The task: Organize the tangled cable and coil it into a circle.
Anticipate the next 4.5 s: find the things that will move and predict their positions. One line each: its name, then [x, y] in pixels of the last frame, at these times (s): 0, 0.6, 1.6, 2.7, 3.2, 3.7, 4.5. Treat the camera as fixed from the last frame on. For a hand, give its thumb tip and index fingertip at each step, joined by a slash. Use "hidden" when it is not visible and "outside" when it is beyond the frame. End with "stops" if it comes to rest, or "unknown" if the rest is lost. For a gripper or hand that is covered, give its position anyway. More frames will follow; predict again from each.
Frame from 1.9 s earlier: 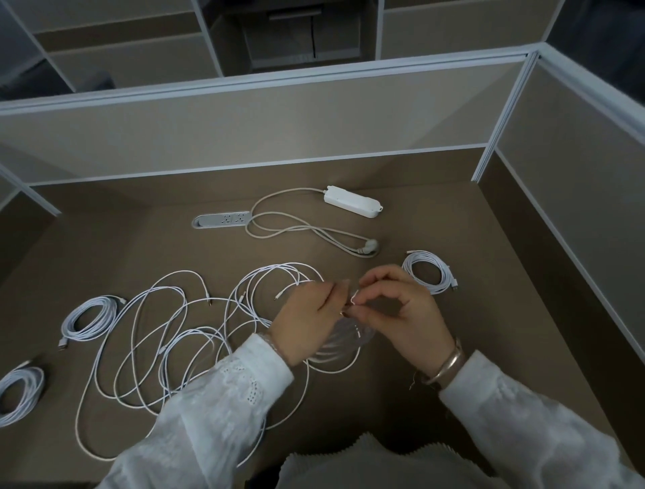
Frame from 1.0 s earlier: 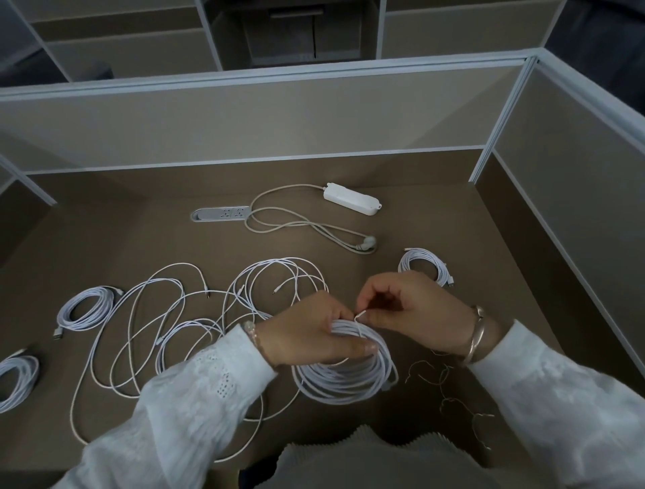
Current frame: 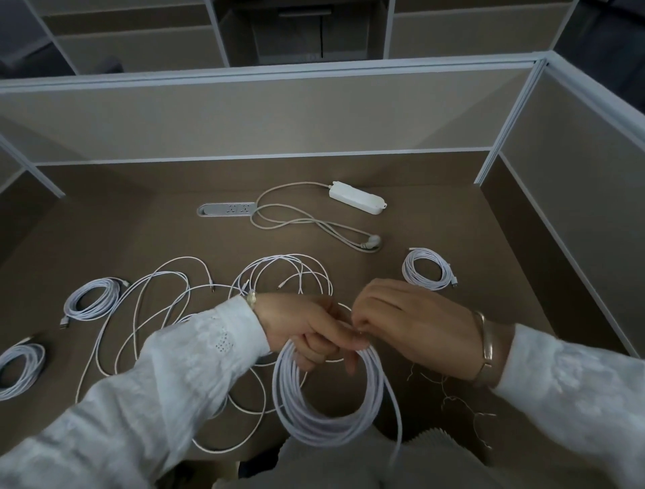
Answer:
coiled white cable with twist tie: [329, 391] [333, 279] [332, 317] [288, 323] [193, 312] [82, 342] [34, 347]
long white USB cable: [146, 318] [146, 318] [146, 318] [146, 318] [146, 318] [146, 318] [131, 341]
tangled white cable: [277, 282] [277, 282] [277, 282] [277, 282] [277, 282] [277, 282] [225, 316]
left hand: [369, 354]/[353, 371] [342, 305]/[341, 292] [359, 296]/[328, 312] [294, 302]/[291, 306] [205, 331]/[218, 330] [91, 364]/[97, 361] [104, 383]/[98, 360]
right hand: [361, 320]/[358, 323] [355, 291]/[350, 289] [359, 293]/[357, 294] [310, 323]/[311, 311] [222, 312]/[222, 309] [195, 350]/[191, 346] [150, 384]/[170, 352]

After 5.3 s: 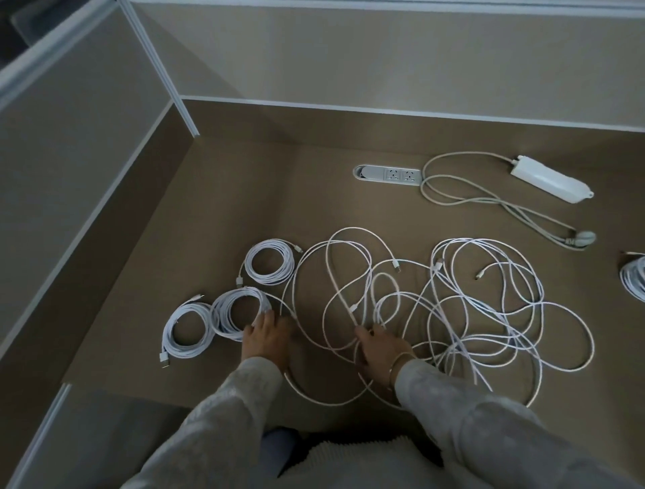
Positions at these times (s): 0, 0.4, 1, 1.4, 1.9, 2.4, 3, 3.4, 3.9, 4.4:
long white USB cable: [348, 318] [366, 309] [370, 302] [359, 297] [384, 280] [391, 288] [349, 265] [369, 223] [385, 220] [403, 253]
tangled white cable: [479, 313] [532, 311] [567, 300] stops
left hand: [279, 344]/[278, 339] [299, 329]/[289, 314] [338, 330]/[332, 328] [334, 309]/[332, 309] [371, 226]/[374, 211] [417, 176]/[410, 192] [340, 96]/[372, 111] [319, 168]/[338, 182] [422, 262]/[424, 266] [396, 180]/[421, 203]
right hand: [357, 363]/[356, 327] [412, 334]/[415, 320] [385, 319]/[386, 305] [387, 294]/[391, 292] [410, 223]/[411, 223] [427, 244]/[449, 221] [344, 276]/[356, 296] [457, 198]/[441, 217] [428, 231]/[433, 229] [415, 274]/[408, 254]

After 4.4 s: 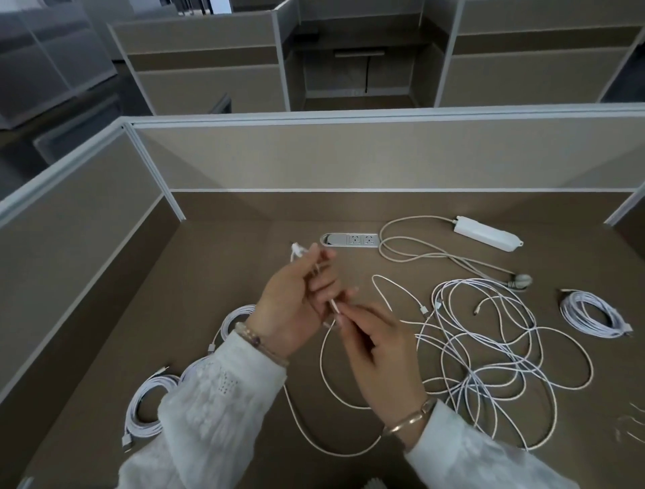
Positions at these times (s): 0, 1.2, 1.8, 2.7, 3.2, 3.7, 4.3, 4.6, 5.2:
long white USB cable: [328, 297] [289, 263] [323, 292] [319, 291] [336, 275] [315, 277] [323, 300] [337, 293] [353, 296]
left hand: [320, 244]/[336, 259] [254, 229]/[260, 246] [304, 255]/[309, 278] [293, 253]/[280, 276] [301, 249]/[296, 273] [293, 244]/[289, 262] [316, 270]/[301, 299] [343, 266]/[344, 306] [335, 264]/[317, 295]
right hand: [340, 314]/[333, 299] [413, 337]/[422, 351] [394, 251]/[396, 265] [411, 303]/[403, 309] [312, 324]/[307, 348] [348, 337]/[349, 357] [415, 261]/[414, 275] [345, 298]/[343, 294] [366, 301]/[352, 309]

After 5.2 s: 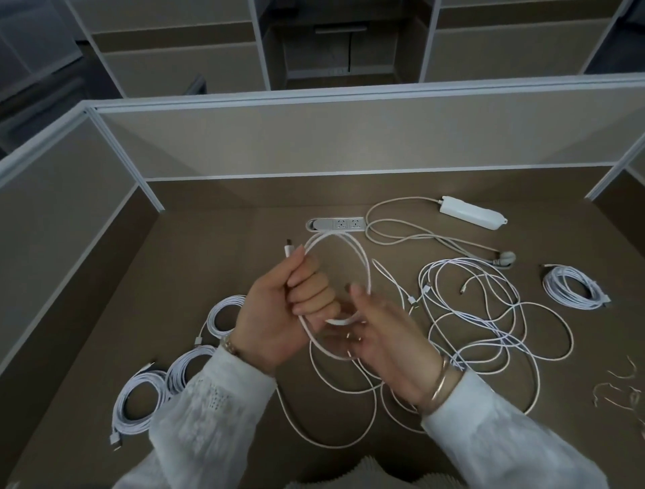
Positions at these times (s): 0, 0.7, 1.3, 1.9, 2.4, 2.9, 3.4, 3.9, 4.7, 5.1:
long white USB cable: [335, 282] [298, 264] [310, 288] [341, 269] [347, 290] [329, 283] [256, 256] [282, 267] [340, 261] [340, 283]
left hand: [315, 250]/[297, 283] [268, 236]/[255, 265] [290, 255]/[276, 281] [338, 256]/[322, 288] [319, 258]/[297, 290] [292, 240]/[280, 276] [216, 219]/[206, 257] [254, 231]/[245, 265] [320, 248]/[305, 285] [310, 247]/[287, 281]
right hand: [348, 286]/[334, 295] [352, 347]/[378, 360] [403, 231]/[407, 239] [319, 292]/[317, 281] [361, 264]/[357, 272] [351, 301]/[331, 301] [404, 293]/[430, 308] [421, 239]/[406, 242] [305, 302]/[314, 295] [357, 261]/[344, 273]

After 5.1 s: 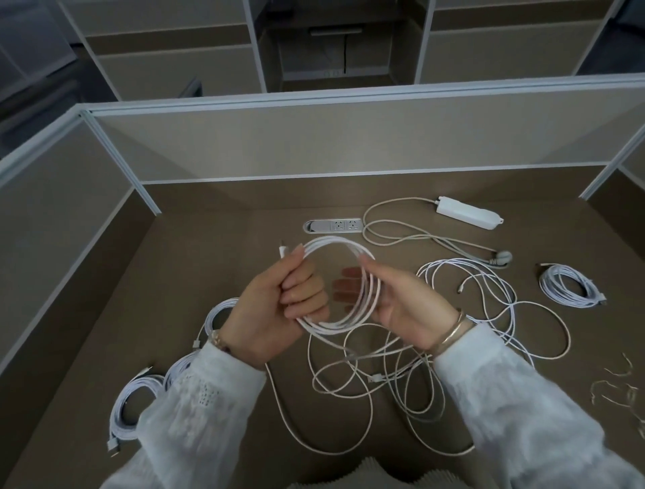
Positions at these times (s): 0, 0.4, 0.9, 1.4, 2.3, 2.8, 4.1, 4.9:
long white USB cable: [339, 284] [337, 289] [297, 236] [264, 241] [335, 275] [326, 262] [283, 269] [327, 249]
left hand: [308, 249]/[285, 283] [303, 250]/[307, 282] [246, 197]/[245, 238] [220, 211]/[222, 244] [293, 233]/[309, 271] [275, 231]/[278, 270] [247, 229]/[252, 261] [304, 238]/[295, 274]
right hand: [355, 263]/[342, 274] [367, 243]/[374, 272] [337, 332]/[337, 339] [454, 224]/[469, 246] [304, 295]/[318, 313] [359, 255]/[361, 283] [397, 249]/[383, 251] [299, 287]/[321, 283]

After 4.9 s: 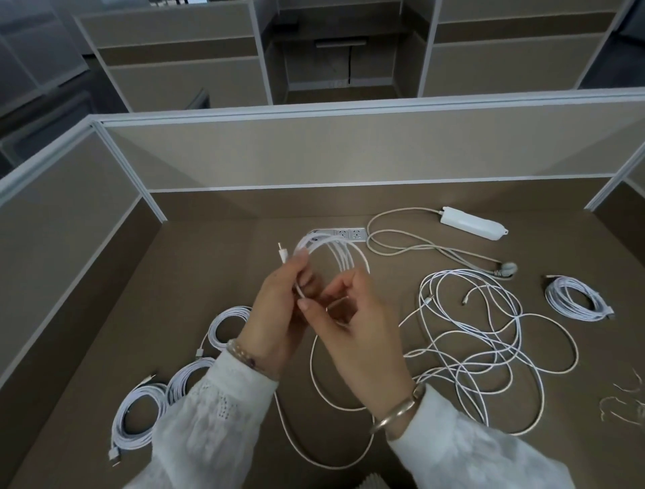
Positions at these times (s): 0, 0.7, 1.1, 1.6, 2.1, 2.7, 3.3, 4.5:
long white USB cable: [333, 262] [354, 320] [340, 313] [243, 256] [262, 272] [328, 294] [318, 276] [340, 297]
left hand: [309, 251]/[300, 287] [335, 274]/[323, 303] [325, 264]/[304, 295] [204, 223]/[188, 256] [234, 236]/[225, 269] [302, 254]/[305, 286] [283, 251]/[283, 276] [304, 253]/[295, 295]
right hand: [305, 300]/[326, 297] [347, 274]/[359, 286] [330, 280]/[336, 283] [368, 340]/[394, 356] [395, 265]/[395, 274] [289, 312]/[299, 359] [355, 267]/[349, 294] [368, 258]/[355, 247]

